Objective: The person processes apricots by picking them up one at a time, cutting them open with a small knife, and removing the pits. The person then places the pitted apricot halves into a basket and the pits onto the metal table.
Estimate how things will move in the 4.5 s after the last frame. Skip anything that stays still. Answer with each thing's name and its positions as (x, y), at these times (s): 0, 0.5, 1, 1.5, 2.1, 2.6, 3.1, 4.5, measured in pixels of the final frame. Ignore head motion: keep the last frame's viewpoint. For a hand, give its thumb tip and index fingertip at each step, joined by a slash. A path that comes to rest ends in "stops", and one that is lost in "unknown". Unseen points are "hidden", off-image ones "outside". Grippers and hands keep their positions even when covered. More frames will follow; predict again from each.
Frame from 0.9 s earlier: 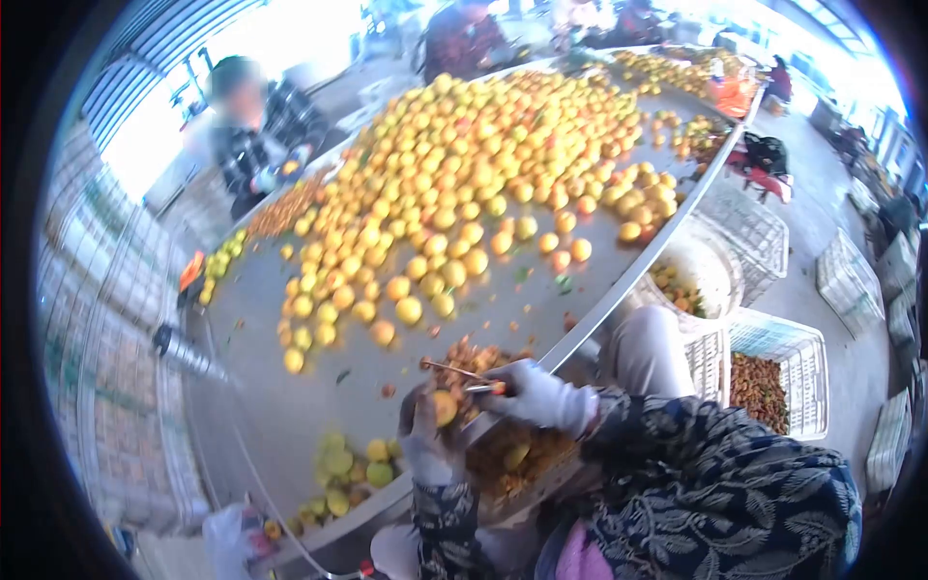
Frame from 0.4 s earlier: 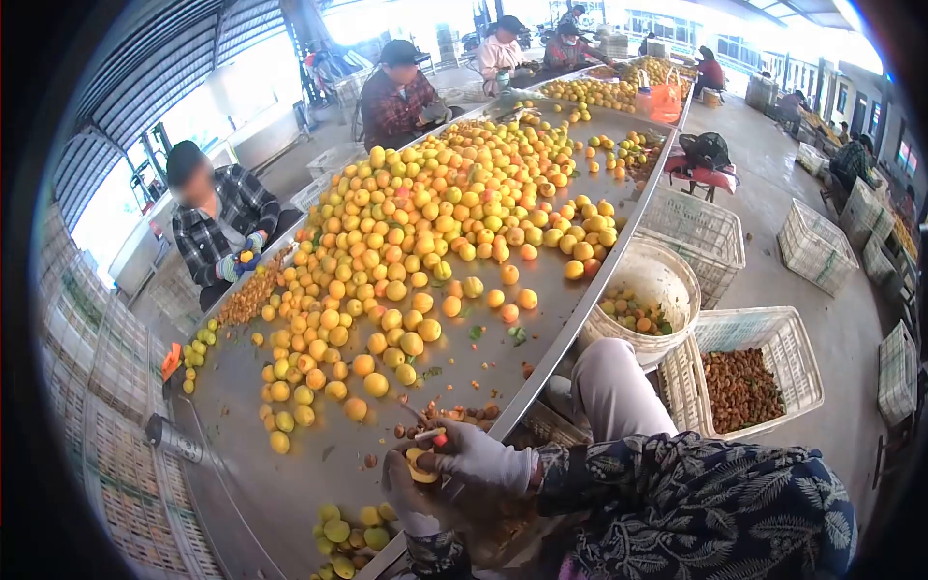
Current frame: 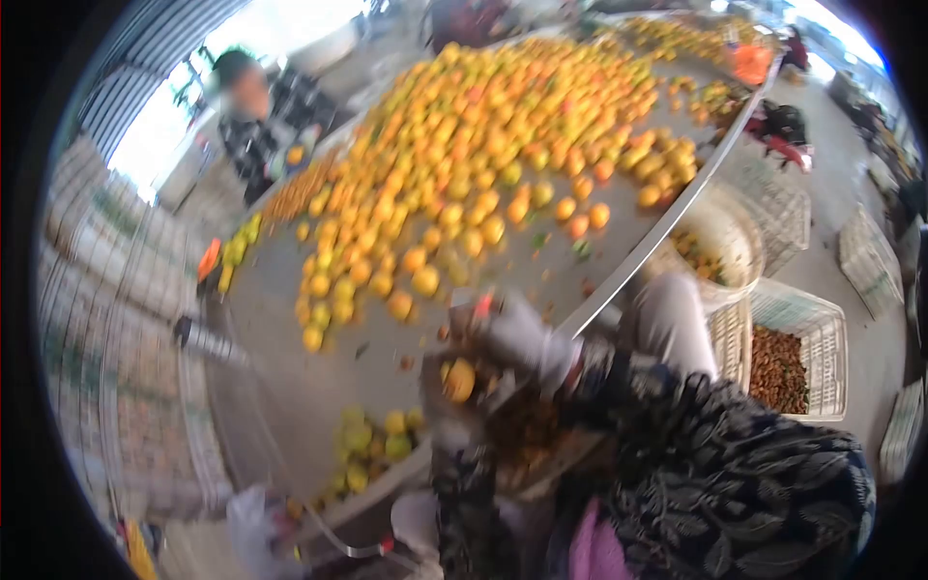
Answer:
small curved knife with red handle: (480, 304) (428, 278) (408, 298) (442, 253) (387, 317) (449, 230) (472, 273) (507, 295)
yellow-orange apricot: (458, 380) (467, 381) (466, 399) (454, 375) (448, 366) (443, 359) hidden hidden
left hand: (489, 370)/(454, 357) (484, 373)/(448, 349) (482, 379)/(458, 360) (457, 373)/(436, 348) (455, 366)/(445, 353) (444, 359)/(442, 339) (438, 351)/(443, 359) (520, 364)/(529, 358)
right hand: (457, 314)/(457, 329) (404, 304)/(408, 316) (394, 337)/(417, 351) (412, 276)/(409, 284) (374, 346)/(383, 357) (417, 260)/(418, 268) (458, 293)/(465, 308) (500, 319)/(500, 325)

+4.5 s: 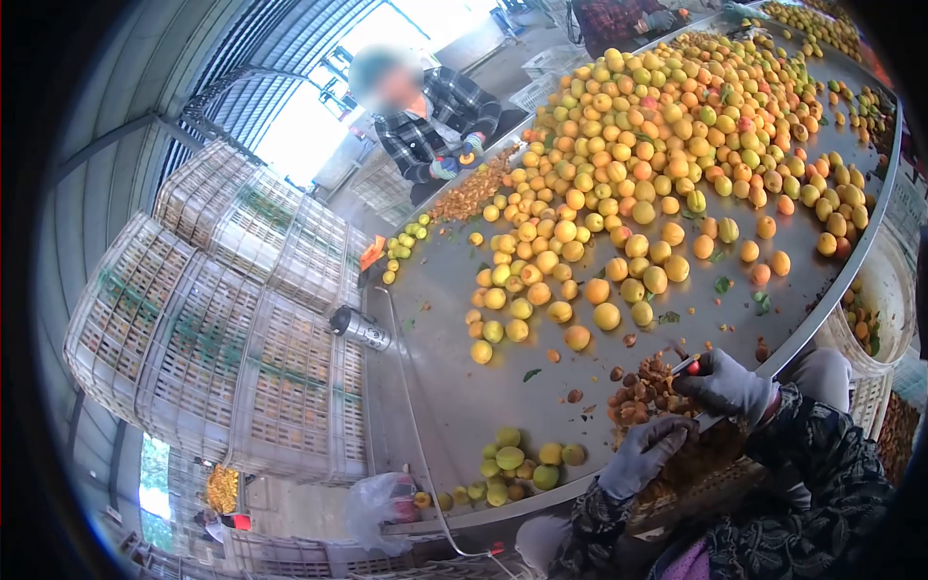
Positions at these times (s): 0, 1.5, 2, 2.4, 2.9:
right hand: (677, 387)/(676, 390) (669, 391)/(674, 400) (672, 393)/(673, 396) (681, 407)/(668, 395) (680, 410)/(665, 393)

